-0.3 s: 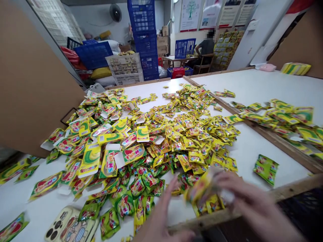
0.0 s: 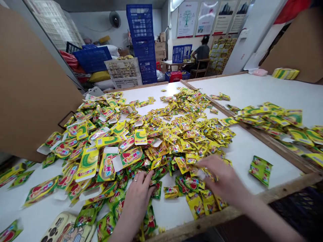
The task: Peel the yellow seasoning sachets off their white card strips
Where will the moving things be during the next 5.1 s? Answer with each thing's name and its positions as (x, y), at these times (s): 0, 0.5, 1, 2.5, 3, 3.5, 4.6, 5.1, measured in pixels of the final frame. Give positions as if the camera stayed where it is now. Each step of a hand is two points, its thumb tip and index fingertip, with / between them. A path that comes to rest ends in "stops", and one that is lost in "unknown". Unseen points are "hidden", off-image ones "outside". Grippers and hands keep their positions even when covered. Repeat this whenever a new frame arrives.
yellow-green candy carton: (129, 158) (129, 158) (129, 158) (159, 191) (161, 199) (166, 208) hidden hidden
yellow and green sachet pair: (172, 192) (171, 194) (160, 185) (181, 182) (171, 190) (173, 192) hidden hidden
left hand: (151, 184)/(154, 172) (151, 181)/(151, 176) (161, 186)/(162, 185) (168, 196)/(166, 185) (169, 203)/(168, 193) (174, 218)/(173, 189) (132, 197)/(132, 193) (152, 204)/(150, 195)
right hand: (205, 170)/(199, 164) (175, 197)/(169, 193) (168, 191)/(170, 179) (183, 185)/(176, 174) (184, 194)/(172, 195) (178, 195)/(170, 197) (195, 180)/(196, 178) (173, 191)/(171, 192)

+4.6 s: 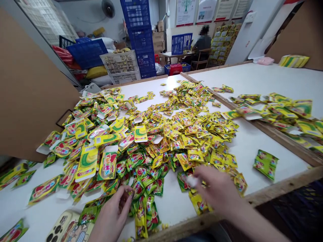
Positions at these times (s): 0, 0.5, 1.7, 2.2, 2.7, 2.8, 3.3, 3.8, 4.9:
yellow-green candy carton: (141, 134) (141, 134) (141, 134) (141, 134) (141, 132) (143, 136) (146, 191) (163, 210) (273, 109)
yellow and green sachet pair: hidden (159, 191) (161, 187) (176, 177) (189, 177) (189, 178) (178, 187) (169, 196) hidden
left hand: (133, 196)/(134, 192) (154, 203)/(152, 194) unknown
right hand: (198, 178)/(198, 176) (175, 189)/(173, 191) (170, 187)/(171, 189) (175, 182)/(171, 171) (189, 180)/(185, 175) (188, 181)/(183, 172) (183, 188)/(177, 178) (184, 195)/(165, 201) (206, 163)/(202, 145)

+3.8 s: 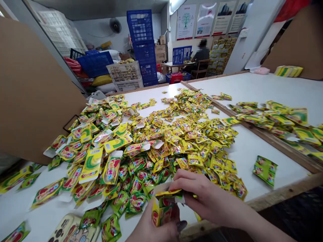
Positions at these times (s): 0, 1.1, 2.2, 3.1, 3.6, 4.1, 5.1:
yellow-green candy carton: (164, 210) (261, 117) hidden hidden hidden hidden hidden
yellow-green candy carton: (112, 169) (112, 169) (112, 169) (118, 163) (159, 196) (163, 203) (173, 216)
yellow and green sachet pair: hidden hidden (169, 192) (175, 188) (168, 177) (177, 179) hidden
left hand: (184, 222)/(177, 210) (157, 179)/(156, 172) (167, 191)/(162, 186) (122, 167)/(109, 167) (173, 209)/(168, 207) (184, 220)/(172, 213) outside/(189, 210)
right hand: (183, 195)/(165, 200) (204, 167)/(201, 150) (177, 194)/(178, 177) (176, 192)/(174, 184) (174, 179)/(167, 172) (179, 180)/(179, 170) (187, 218)/(177, 229)

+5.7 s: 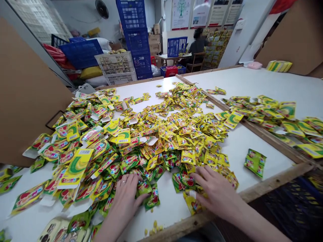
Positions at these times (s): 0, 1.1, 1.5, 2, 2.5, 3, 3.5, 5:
yellow-green candy carton: (76, 168) (76, 168) (76, 168) (75, 166) (143, 192) (146, 194) (162, 207) hidden
yellow and green sachet pair: hidden (184, 183) (156, 183) (169, 182) (177, 179) (188, 175) (166, 196) hidden
left hand: (147, 192)/(143, 183) (152, 182)/(149, 175) (156, 182)/(155, 178) (102, 172)/(83, 163) (134, 201)/(122, 163) (161, 199)/(160, 192) (178, 219)/(173, 202) (151, 181)/(154, 178)
right hand: (197, 186)/(192, 176) (189, 180)/(191, 179) (164, 184)/(169, 181) (167, 184)/(164, 178) (168, 195)/(157, 193) (185, 176)/(181, 169) (181, 198)/(164, 206) (203, 186)/(201, 184)

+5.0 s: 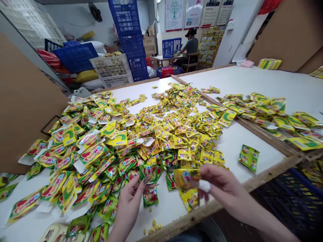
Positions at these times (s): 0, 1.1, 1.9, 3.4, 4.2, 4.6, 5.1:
yellow-green candy carton: (70, 190) (69, 192) (131, 183) (218, 137) hidden hidden hidden
yellow-green candy carton: hidden hidden (98, 204) (98, 204) (98, 204) (98, 204) (107, 202)
yellow and green sachet pair: (186, 178) (170, 186) (150, 203) hidden hidden hidden hidden
yellow and green sachet pair: hidden hidden hidden hidden (167, 197) (164, 195) (160, 197)
left hand: (149, 180)/(152, 178) (79, 209)/(87, 193) unknown
right hand: (197, 183)/(196, 181) (178, 189)/(168, 188) (162, 205)/(149, 196) (238, 150)/(232, 141) (176, 198)/(173, 194) (165, 199)/(159, 183) (160, 202)/(153, 197)

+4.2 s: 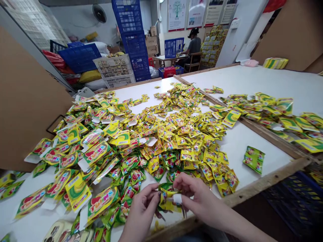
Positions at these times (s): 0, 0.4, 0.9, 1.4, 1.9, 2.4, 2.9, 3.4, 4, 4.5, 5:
yellow-green candy carton: (101, 203) (101, 203) (109, 201) (138, 188) (153, 202) (162, 209) (213, 137) hidden hidden hidden hidden
yellow-green candy carton: (133, 145) (133, 145) (133, 145) (133, 145) (133, 145) (133, 145) (133, 145) (133, 145) (133, 145) (130, 139) (130, 164)
yellow and green sachet pair: (169, 197) (167, 195) (162, 197) (160, 202) (157, 187) (164, 201) hidden hidden hidden hidden hidden
yellow and green sachet pair: hidden hidden hidden hidden hidden hidden hidden hidden (153, 173) (171, 182) (200, 180)
left hand: (161, 191)/(164, 187) (159, 195)/(162, 197) (107, 209)/(109, 188) (129, 184)/(138, 165) (175, 207)/(165, 204) (178, 227)/(173, 192) (158, 197)/(154, 173) (138, 174)/(140, 171) (152, 178)/(154, 173) (135, 130)/(121, 130) (137, 176)/(141, 172)
right hand: (179, 198)/(175, 194) (168, 199)/(161, 183) (163, 202)/(155, 197) (162, 198)/(158, 198) (172, 186)/(158, 187) (183, 202)/(171, 213) (227, 148)/(225, 142) (196, 152)/(192, 151) (163, 180)/(167, 172) (169, 185)/(169, 182) (201, 186)/(196, 175)

